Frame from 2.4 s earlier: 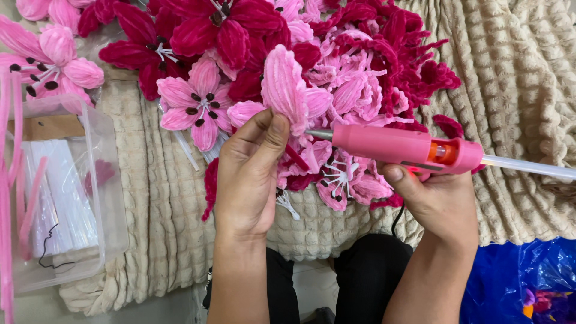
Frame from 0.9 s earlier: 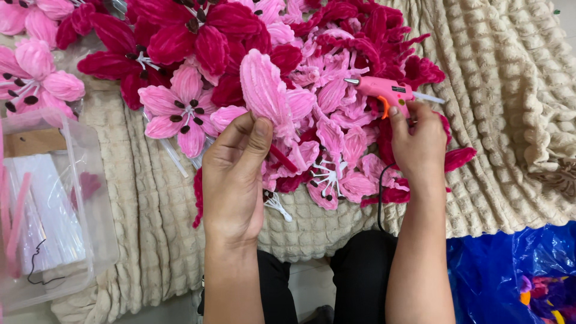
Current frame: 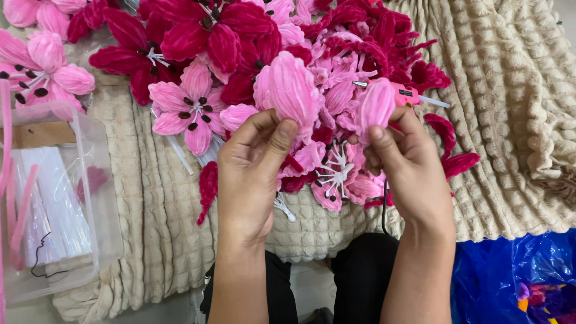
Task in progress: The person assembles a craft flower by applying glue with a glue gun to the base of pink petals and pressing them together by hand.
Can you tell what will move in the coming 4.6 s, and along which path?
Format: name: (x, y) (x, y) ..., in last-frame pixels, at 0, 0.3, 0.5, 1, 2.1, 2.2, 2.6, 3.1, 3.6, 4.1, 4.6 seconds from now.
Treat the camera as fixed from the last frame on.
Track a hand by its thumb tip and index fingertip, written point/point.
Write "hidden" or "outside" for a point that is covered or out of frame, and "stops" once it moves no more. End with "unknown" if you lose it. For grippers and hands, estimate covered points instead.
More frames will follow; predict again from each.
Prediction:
light pink chenille petal: (293, 91) (305, 93) (309, 94) (311, 97) (315, 99) (316, 98) (315, 101) stops
light pink chenille petal: (377, 106) (384, 103) (376, 103) (372, 110) (370, 115) stops
left hand: (293, 128)/(288, 114) (303, 131)/(297, 117) (307, 131)/(301, 118) (309, 133)/(306, 122) (317, 135)/(313, 126) (319, 135)/(314, 123) (321, 136)/(318, 131) stops
right hand: (372, 129)/(368, 120) (360, 143)/(357, 117) (351, 146)/(362, 134) (336, 148)/(354, 127) (330, 148)/(348, 128) stops

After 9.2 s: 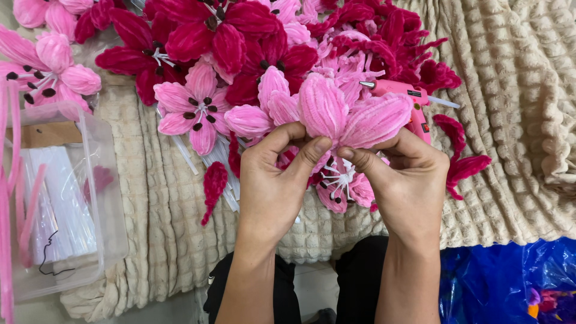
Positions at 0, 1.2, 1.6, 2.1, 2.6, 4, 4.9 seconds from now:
light pink chenille petal: (322, 108) (322, 107) (323, 104) (324, 105) (322, 104) (288, 96) (317, 101)
light pink chenille petal: (377, 121) (377, 120) (377, 118) (377, 118) (377, 115) (346, 95) (372, 104)
left hand: (329, 140)/(327, 136) (329, 140)/(326, 136) (329, 138)/(326, 135) (330, 139)/(327, 134) (328, 137)/(326, 133) (303, 131)/(294, 123) (330, 136)/(317, 135)
right hand: (338, 152)/(353, 133) (338, 153)/(352, 134) (339, 151)/(353, 134) (340, 151)/(354, 139) (340, 150)/(356, 142) (387, 140)/(384, 141) (333, 149)/(340, 127)

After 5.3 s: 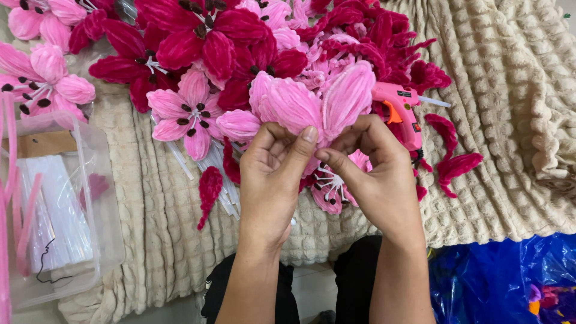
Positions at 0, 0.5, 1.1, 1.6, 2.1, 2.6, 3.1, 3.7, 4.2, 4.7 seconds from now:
pink hot glue gun: (394, 97) (394, 97) (396, 96) (430, 99) (418, 149) (413, 149) (403, 156) (400, 162) (398, 164) (410, 162)
light pink chenille petal: (292, 106) (293, 129) (279, 137) (267, 126) (259, 125) (261, 125) (259, 125) (254, 125) (250, 124) (256, 126)
light pink chenille petal: (347, 98) (341, 112) (326, 108) (296, 94) (293, 94) (296, 94) (294, 95) (289, 94) (284, 93) (292, 95)
left hand: (311, 134)/(296, 142) (326, 147)/(316, 121) (317, 149)/(315, 123) (288, 133)/(281, 106) (278, 134)/(273, 104) (282, 137)/(275, 104) (280, 137)/(273, 103) (274, 135)/(268, 105) (270, 133)/(265, 99) (279, 136)/(272, 106)
right hand: (319, 152)/(335, 136) (345, 141)/(343, 133) (403, 126)/(415, 120) (431, 132)/(406, 117) (412, 166)/(420, 129) (404, 165)/(409, 140) (392, 168)/(393, 156) (394, 177)/(406, 157) (392, 179)/(407, 162) (402, 178)/(418, 155)

